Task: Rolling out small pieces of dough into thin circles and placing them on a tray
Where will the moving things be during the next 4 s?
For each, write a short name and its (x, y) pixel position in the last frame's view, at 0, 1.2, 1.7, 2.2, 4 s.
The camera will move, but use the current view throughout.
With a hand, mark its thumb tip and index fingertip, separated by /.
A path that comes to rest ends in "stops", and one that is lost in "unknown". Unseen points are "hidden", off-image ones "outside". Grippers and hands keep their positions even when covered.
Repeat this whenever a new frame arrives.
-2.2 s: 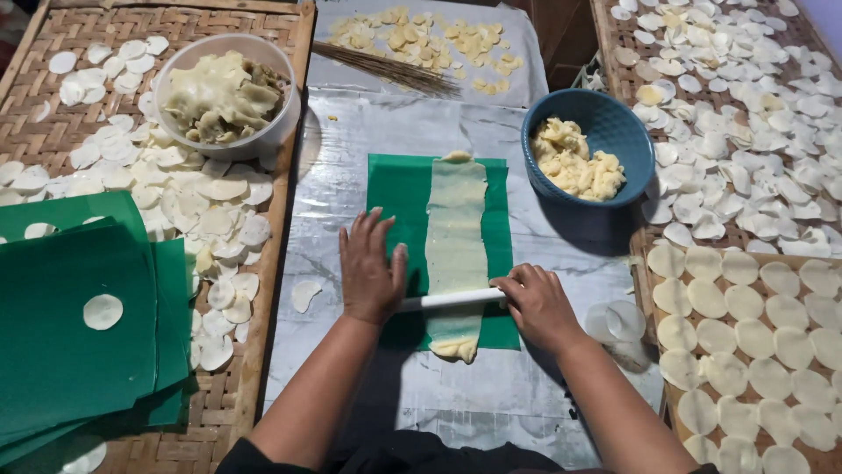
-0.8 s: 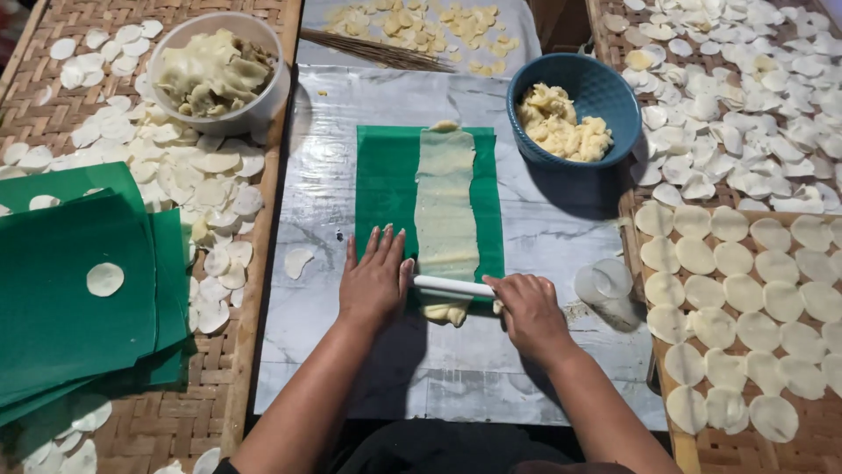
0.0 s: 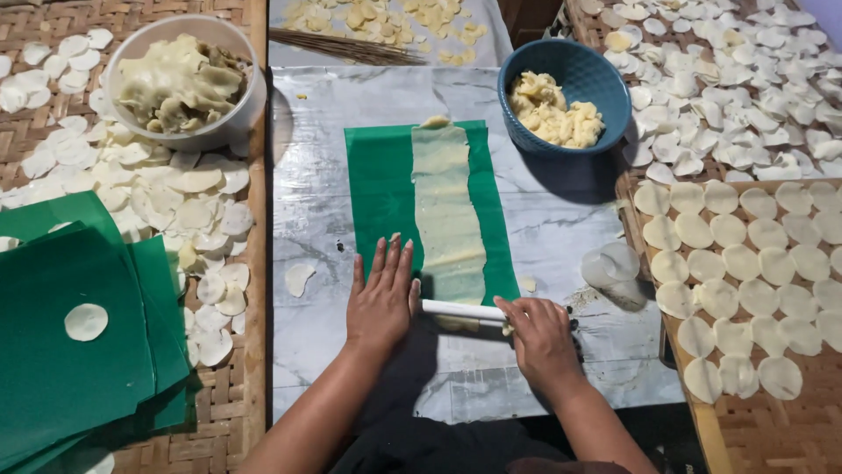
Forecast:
white rolling pin: (463, 311) (460, 318) (462, 309) (463, 298) (482, 259)
left hand: (416, 282)/(405, 242) (416, 307)/(403, 269) (414, 288)/(399, 252) (413, 276)/(401, 237) (504, 171)/(510, 125)
right hand: (518, 332)/(498, 299) (510, 334)/(494, 304) (492, 323)/(494, 287) (508, 326)/(498, 279) (496, 243)/(502, 217)

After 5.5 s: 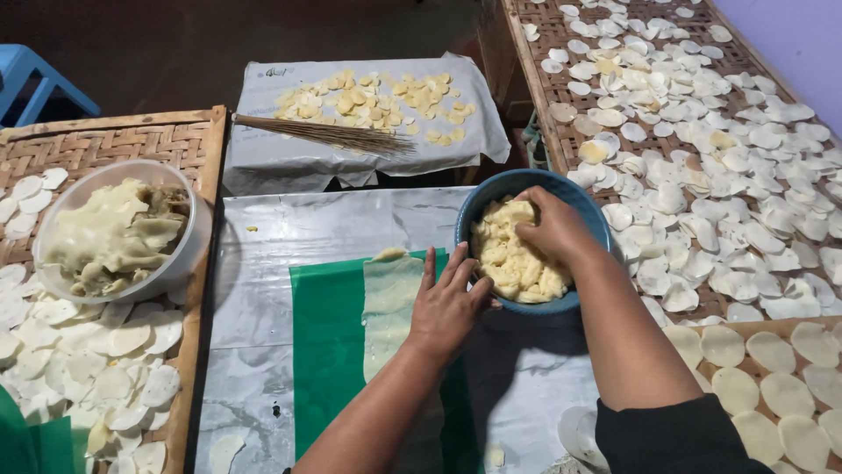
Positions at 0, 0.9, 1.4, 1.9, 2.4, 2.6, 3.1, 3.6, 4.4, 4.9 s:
small lump of dough: hidden hidden hidden (609, 231) (531, 249) (532, 254) (584, 214) (543, 227) (513, 251) (497, 245)
left hand: (500, 305)/(485, 285) (506, 306)/(488, 290) (501, 305)/(486, 291) (501, 297)/(491, 290) (524, 309)/(502, 262) (526, 296)/(504, 242) (506, 278)/(501, 259) (520, 279)/(502, 257) (522, 264)/(518, 242) (493, 249)/(481, 229)
right hand: (520, 232)/(518, 205) (553, 273)/(545, 223) (546, 279)/(550, 257) (618, 244)/(617, 224) (538, 262)/(546, 230) (540, 259)/(536, 235) (595, 202)/(602, 194) (548, 243)/(560, 228) (533, 275)/(525, 239) (553, 264)/(540, 240)

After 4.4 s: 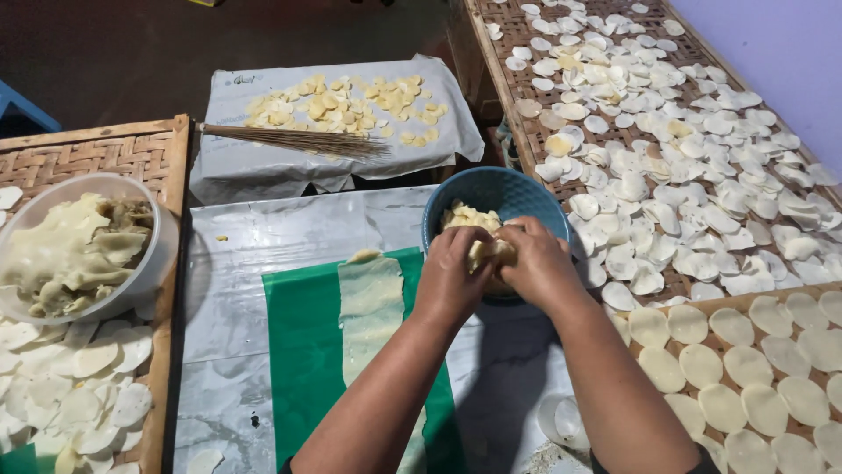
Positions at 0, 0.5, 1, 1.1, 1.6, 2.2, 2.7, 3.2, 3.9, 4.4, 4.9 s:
white rolling pin: hidden hidden hidden hidden hidden hidden outside outside outside (458, 423) (462, 397)
small lump of dough: (485, 249) (470, 244) (462, 235) (462, 241) (449, 247) (428, 245) (410, 328) (371, 396) (231, 419) (338, 378) hidden
left hand: (494, 261)/(488, 239) (465, 249)/(453, 229) (438, 237)/(446, 226) (436, 241)/(448, 230) (392, 229)/(445, 221) (376, 233)/(416, 218) (366, 279)/(400, 236) (335, 421)/(355, 349) (223, 407)/(242, 383) (355, 368)/(309, 344) (343, 382)/(345, 343)
right hand: (507, 272)/(497, 237) (525, 259)/(511, 236) (520, 261)/(510, 241) (522, 266)/(519, 253) (521, 263)/(503, 235) (529, 265)/(514, 258) (423, 334)/(420, 283) (379, 372)/(382, 319) outside/(430, 466) outside/(496, 439) (489, 454)/(493, 421)

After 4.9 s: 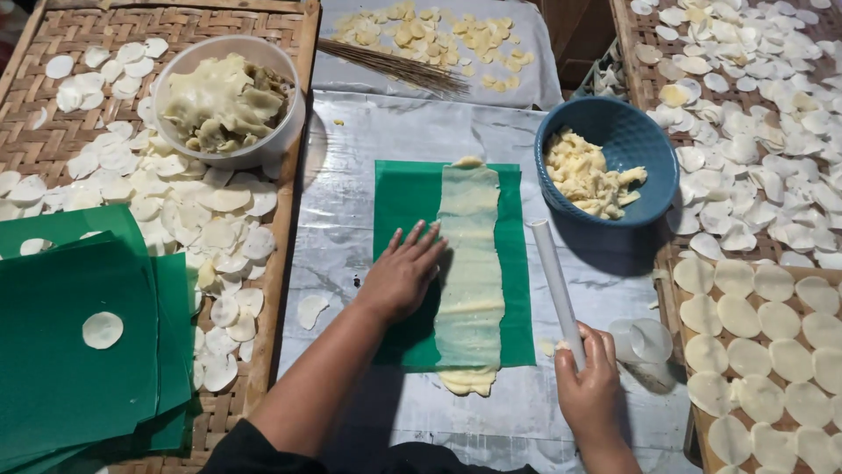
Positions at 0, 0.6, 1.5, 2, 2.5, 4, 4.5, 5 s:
white rolling pin: (560, 295) (538, 288) (428, 274) (430, 275) (417, 273) (426, 289) (429, 301) (421, 300)
left hand: (437, 272)/(443, 240) (461, 274)/(429, 220) (401, 237)/(381, 209) (390, 250)/(377, 216) (377, 238)/(355, 205) (392, 254)/(377, 217) (390, 275)/(378, 237) (373, 269)/(358, 233)
right hand: (565, 353)/(573, 328) (547, 347)/(547, 319) (457, 274)/(473, 238) (472, 295)/(460, 269) (439, 274)/(452, 234) (459, 303)/(475, 263) (457, 317)/(476, 276) (450, 303)/(466, 261)

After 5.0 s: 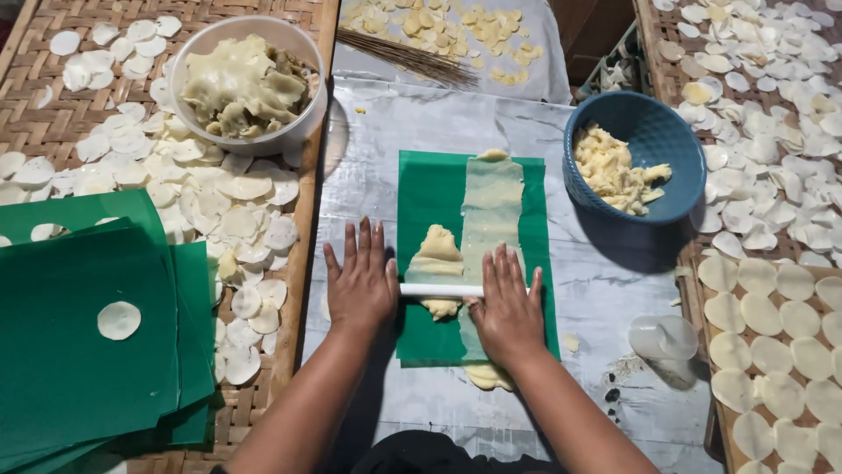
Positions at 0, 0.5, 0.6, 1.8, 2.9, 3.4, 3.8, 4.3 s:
white rolling pin: (445, 291) (440, 293) (439, 287) (446, 278) (452, 313) (463, 339) (446, 310) (440, 284)
small lump of dough: (437, 271) (437, 270) (437, 267) (438, 280) (442, 291) (442, 300) (441, 297) (436, 293)
left hand: (394, 259)/(378, 223) (393, 270)/(375, 234) (395, 269)/(376, 233) (413, 223)/(387, 192) (414, 267)/(390, 232) (403, 344)/(382, 307) (404, 277)/(382, 246) (405, 219)/(376, 189)
right hand: (470, 295)/(487, 253) (471, 299)/(477, 259) (478, 303)/(469, 274) (475, 248)/(496, 211) (484, 281)/(501, 246) (481, 373)/(494, 326) (474, 303)/(485, 266) (470, 253)/(484, 217)

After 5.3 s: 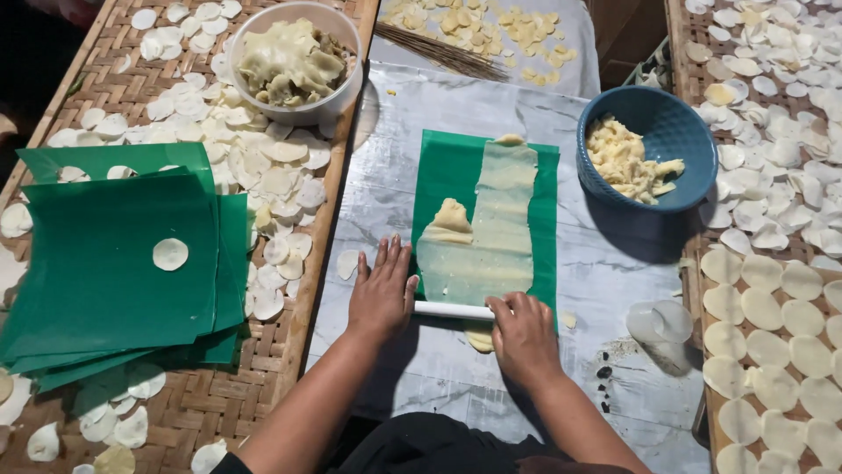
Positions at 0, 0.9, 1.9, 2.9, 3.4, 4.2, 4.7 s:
white rolling pin: (454, 311) (456, 301) (461, 259) (452, 220) (453, 221) (452, 201) (452, 192)
left hand: (417, 277)/(409, 243) (414, 268)/(397, 237) (425, 240)/(413, 207) (426, 175)/(408, 149) (427, 183)/(412, 153) (427, 150)/(406, 126) (426, 159)/(411, 132)
right hand: (496, 326)/(488, 302) (473, 307)/(495, 268) (478, 270)/(496, 233) (478, 208)/(503, 183) (482, 220)/(510, 191) (477, 184)/(499, 158) (477, 194)/(500, 166)

